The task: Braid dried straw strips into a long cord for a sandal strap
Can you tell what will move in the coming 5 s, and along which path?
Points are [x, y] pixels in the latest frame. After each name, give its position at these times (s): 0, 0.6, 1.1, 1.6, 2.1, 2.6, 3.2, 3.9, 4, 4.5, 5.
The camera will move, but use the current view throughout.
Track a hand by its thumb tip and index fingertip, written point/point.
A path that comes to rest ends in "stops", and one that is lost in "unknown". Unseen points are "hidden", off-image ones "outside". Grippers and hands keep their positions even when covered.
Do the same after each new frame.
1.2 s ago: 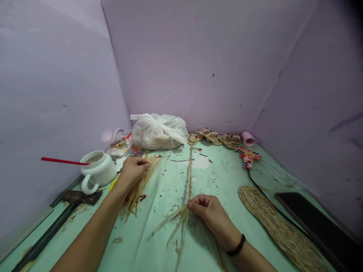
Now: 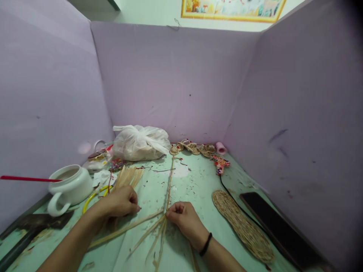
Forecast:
long flat straw strip: [126, 228] [148, 232] [148, 234] [131, 242] [124, 250] [117, 259] [133, 235] [132, 256] [132, 256] [127, 252] [133, 255]
left hand: [138, 209]/[135, 212] [160, 206]/[158, 210] [157, 212]/[157, 215] [163, 214]/[160, 220] [163, 213]/[164, 218] [153, 218]/[159, 218] [162, 204]/[154, 207] [163, 216]/[163, 221] [165, 217]/[164, 222] [164, 220]/[164, 221] [166, 219]/[165, 221]

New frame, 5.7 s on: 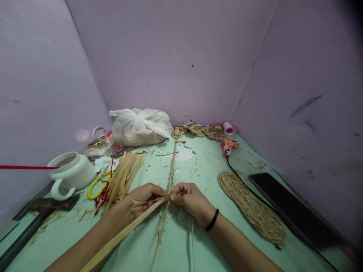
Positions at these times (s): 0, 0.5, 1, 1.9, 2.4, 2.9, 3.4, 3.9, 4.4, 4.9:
long flat straw strip: [124, 234] [171, 239] [172, 240] [181, 227] [206, 240] [182, 240] [158, 239] [154, 242] [155, 245] [153, 246]
left hand: [168, 195]/[160, 200] [175, 197]/[168, 197] [173, 200]/[165, 201] [171, 197]/[166, 203] [172, 200]/[169, 205] [170, 202]/[168, 206] [168, 205]/[171, 207] stops
right hand: [170, 199]/[173, 198] [172, 198]/[173, 197] [172, 197]/[173, 199] [170, 200]/[174, 200] [172, 204]/[175, 199] [176, 207]/[176, 215] [175, 187]/[179, 199] [173, 208]/[178, 217] [175, 230]/[184, 232] [176, 192]/[176, 194]

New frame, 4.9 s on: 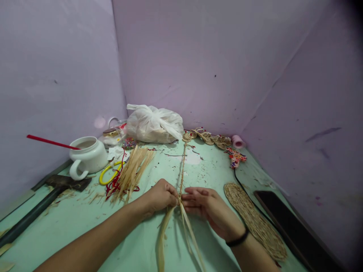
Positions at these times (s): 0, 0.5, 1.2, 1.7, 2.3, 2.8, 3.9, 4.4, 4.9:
long flat straw strip: [161, 239] [159, 240] [146, 235] [137, 232] [149, 236] [152, 235] [141, 240] [170, 240] [200, 239]
left hand: [177, 204]/[179, 206] [173, 203]/[178, 209] [178, 206]/[176, 214] [177, 203]/[174, 208] [177, 203]/[173, 206] [176, 204]/[173, 206] [171, 206]/[171, 212] [176, 221]/[176, 223] [185, 204]/[181, 212]
right hand: [189, 192]/[187, 195] [176, 199]/[180, 208] [176, 197]/[180, 202] [175, 201]/[177, 204] [177, 209]/[178, 218] [179, 203]/[182, 213] [177, 201]/[181, 205] stops

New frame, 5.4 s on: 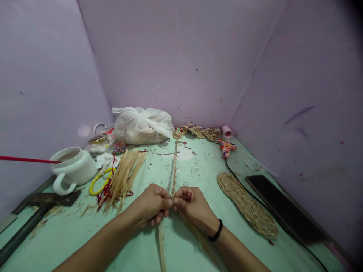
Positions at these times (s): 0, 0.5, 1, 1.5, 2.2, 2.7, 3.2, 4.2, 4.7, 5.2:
long flat straw strip: [199, 237] [192, 239] [192, 238] [192, 238] [207, 256] hidden hidden [205, 243] [204, 243] [195, 244]
left hand: [175, 203]/[173, 212] [172, 205]/[169, 211] [172, 205]/[171, 212] [173, 206]/[172, 210] [174, 208]/[173, 213] [166, 210]/[164, 216] unknown
right hand: [173, 202]/[175, 203] [177, 204]/[177, 206] [178, 213]/[174, 217] [177, 193]/[178, 199] [180, 209]/[176, 208] [173, 205]/[177, 208] [171, 205]/[175, 205] [173, 207]/[176, 206] [173, 205]/[176, 203] [178, 206]/[178, 209]

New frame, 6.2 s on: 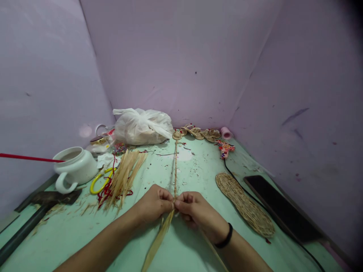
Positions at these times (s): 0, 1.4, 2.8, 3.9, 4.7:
braided straw cord: [176, 171] [172, 175] [193, 168] [191, 170] [189, 172]
long flat straw strip: [158, 241] hidden hidden [193, 182] [193, 181]
left hand: [174, 208]/[171, 213] [178, 138]/[176, 141] [200, 156]/[194, 164] [191, 165]/[192, 168] [196, 164]/[196, 166]

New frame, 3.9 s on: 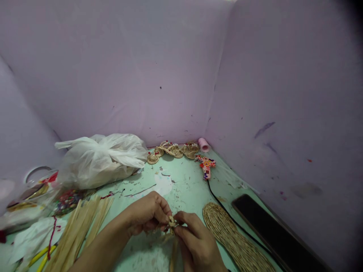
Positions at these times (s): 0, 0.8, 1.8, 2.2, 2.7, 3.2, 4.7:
braided straw cord: [169, 228] [166, 235] [163, 236] [160, 215] [183, 232] [147, 186] [152, 181]
long flat straw strip: [173, 255] [172, 258] [172, 260] [171, 247] [202, 235] [182, 217] [163, 221]
left hand: [168, 221]/[171, 223] [175, 215]/[176, 218] [179, 226]/[176, 220] [167, 184]/[166, 191] [174, 213]/[185, 204] [151, 185]/[147, 192] [152, 182]/[156, 182]
right hand: [182, 234]/[171, 232] [188, 231]/[180, 232] [186, 233]/[180, 238] [191, 215]/[190, 216] [205, 206]/[199, 199] [190, 174]/[190, 182] [154, 173]/[157, 180]

